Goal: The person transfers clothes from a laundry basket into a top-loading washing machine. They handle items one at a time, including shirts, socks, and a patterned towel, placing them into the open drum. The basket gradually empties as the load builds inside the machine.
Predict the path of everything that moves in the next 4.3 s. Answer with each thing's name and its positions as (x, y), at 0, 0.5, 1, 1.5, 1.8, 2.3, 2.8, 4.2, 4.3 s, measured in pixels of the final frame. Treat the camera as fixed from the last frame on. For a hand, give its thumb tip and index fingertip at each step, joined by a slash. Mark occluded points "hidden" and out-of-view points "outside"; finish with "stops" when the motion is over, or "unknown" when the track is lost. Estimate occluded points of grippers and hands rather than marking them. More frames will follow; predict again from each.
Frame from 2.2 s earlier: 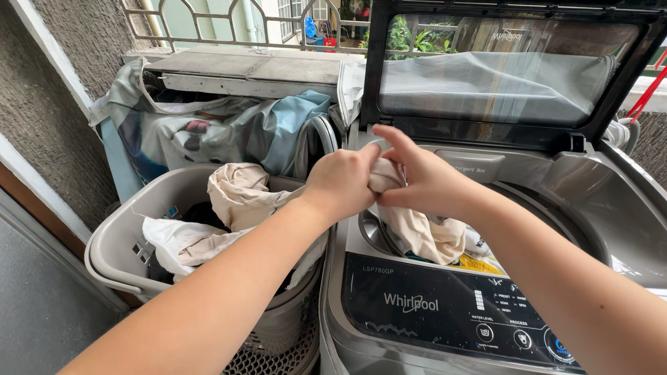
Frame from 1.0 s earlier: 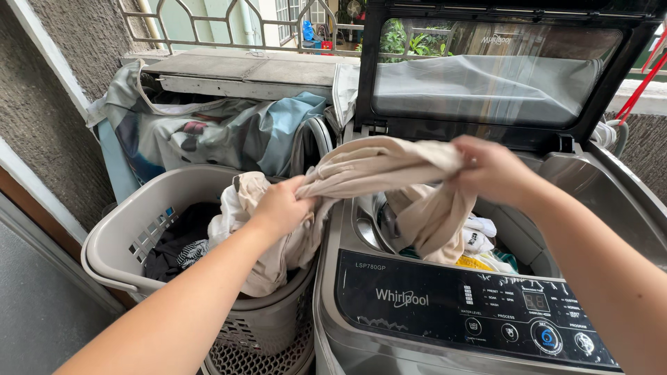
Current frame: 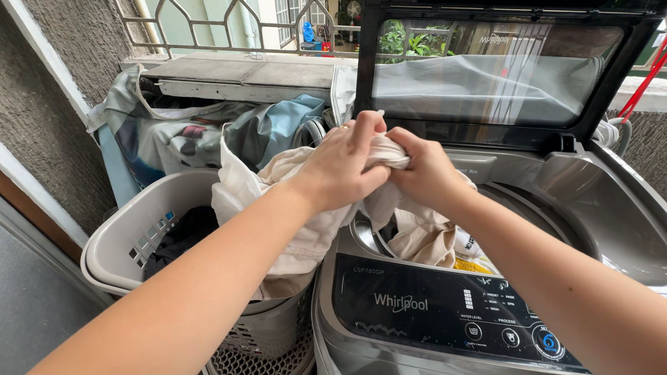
beige garment with white lining: (349, 187) (363, 187) (378, 187) (425, 187) (433, 185) (461, 183) (478, 192) (476, 213) (480, 220)
left hand: (383, 169)/(378, 128) (331, 245)/(318, 145) (325, 192)/(324, 172) (413, 162)/(427, 117) (425, 165)/(442, 113) (390, 222)/(377, 135) (340, 165)/(345, 158) (480, 168)/(493, 131) (475, 187)/(484, 143)
right hand: (387, 171)/(381, 144) (410, 160)/(411, 138) (434, 198)/(428, 149) (412, 191)/(430, 80) (441, 166)/(437, 117) (508, 151)/(509, 116) (527, 177)/(521, 141) (478, 158)/(487, 121) (490, 181)/(484, 140)

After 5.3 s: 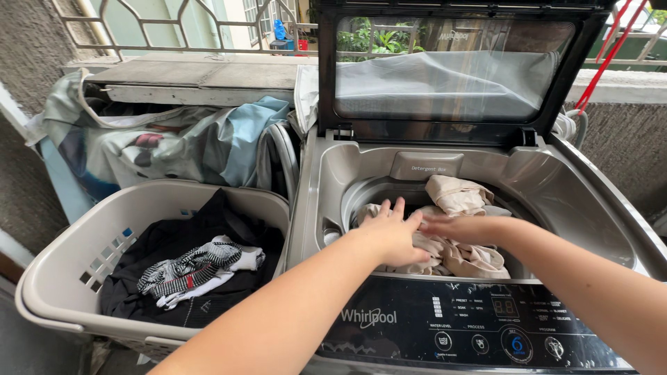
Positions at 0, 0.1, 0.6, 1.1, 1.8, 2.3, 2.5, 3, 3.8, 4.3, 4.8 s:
black and white striped garment: (190, 267) (190, 267) (190, 267) (190, 267) (190, 267) (190, 267) (190, 267) (195, 242) (251, 172) (312, 163) (363, 177)
left hand: (428, 261)/(421, 210) (422, 249)/(412, 197) (337, 209)/(315, 154) (240, 234)/(214, 190) (217, 278)/(199, 246) (217, 290)/(212, 265) (216, 289)/(217, 269) (201, 224)/(193, 221) (247, 223)/(210, 169) (279, 163)/(288, 142) (360, 151)/(373, 158)
right hand: (425, 229)/(422, 222) (423, 212)/(420, 201) (332, 193)/(332, 151) (234, 229)/(237, 180) (207, 247)/(212, 207) (212, 249)/(219, 213) (213, 247)/(220, 213) (229, 254)/(223, 199) (272, 137)/(269, 128) (355, 131)/(344, 114) (363, 173)/(366, 138)

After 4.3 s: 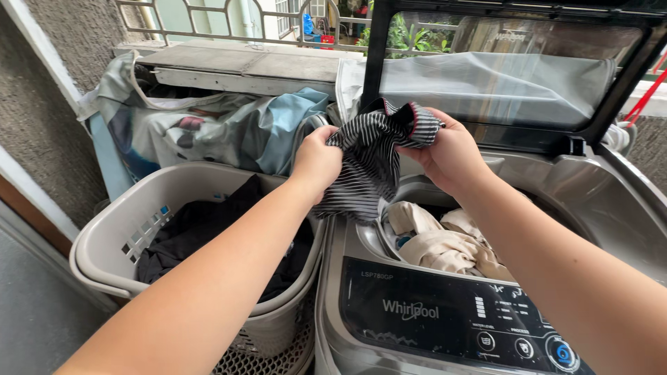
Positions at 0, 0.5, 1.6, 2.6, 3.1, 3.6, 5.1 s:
black and white striped garment: (370, 156) (420, 175) (431, 207) stops
white sock with dark markings: (260, 240) (260, 240) (260, 240) (260, 240) (260, 240) (260, 240) (267, 207)
left hand: (335, 154)/(345, 135) (419, 148)/(428, 156) (341, 145)/(322, 123) (275, 256)/(266, 231) (266, 269)/(272, 252) (270, 266)/(270, 246) (264, 209)/(266, 204)
right hand: (417, 128)/(408, 110) (419, 171)/(425, 136) (361, 170)/(364, 130) (280, 226)/(267, 182) (279, 234)/(269, 194) (277, 232)/(270, 194) (276, 207)/(275, 201)

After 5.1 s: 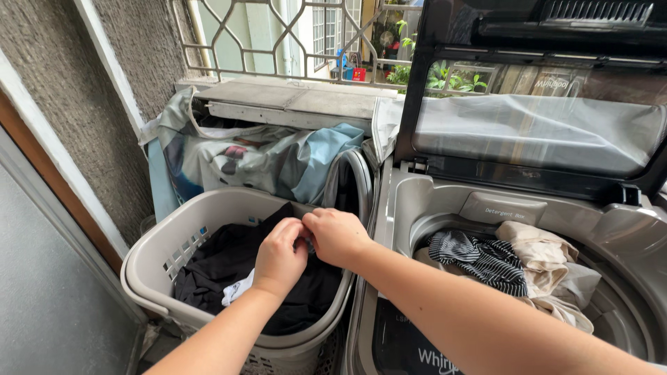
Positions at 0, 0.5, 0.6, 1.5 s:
white sock with dark markings: (306, 239) (327, 209) (346, 197) (439, 258)
left hand: (302, 239)/(305, 235) (308, 224)/(308, 211) (323, 219)/(323, 204) (396, 238)/(401, 213)
right hand: (313, 238)/(312, 232) (345, 203)/(344, 192) (370, 192)/(368, 177) (456, 301)/(446, 268)

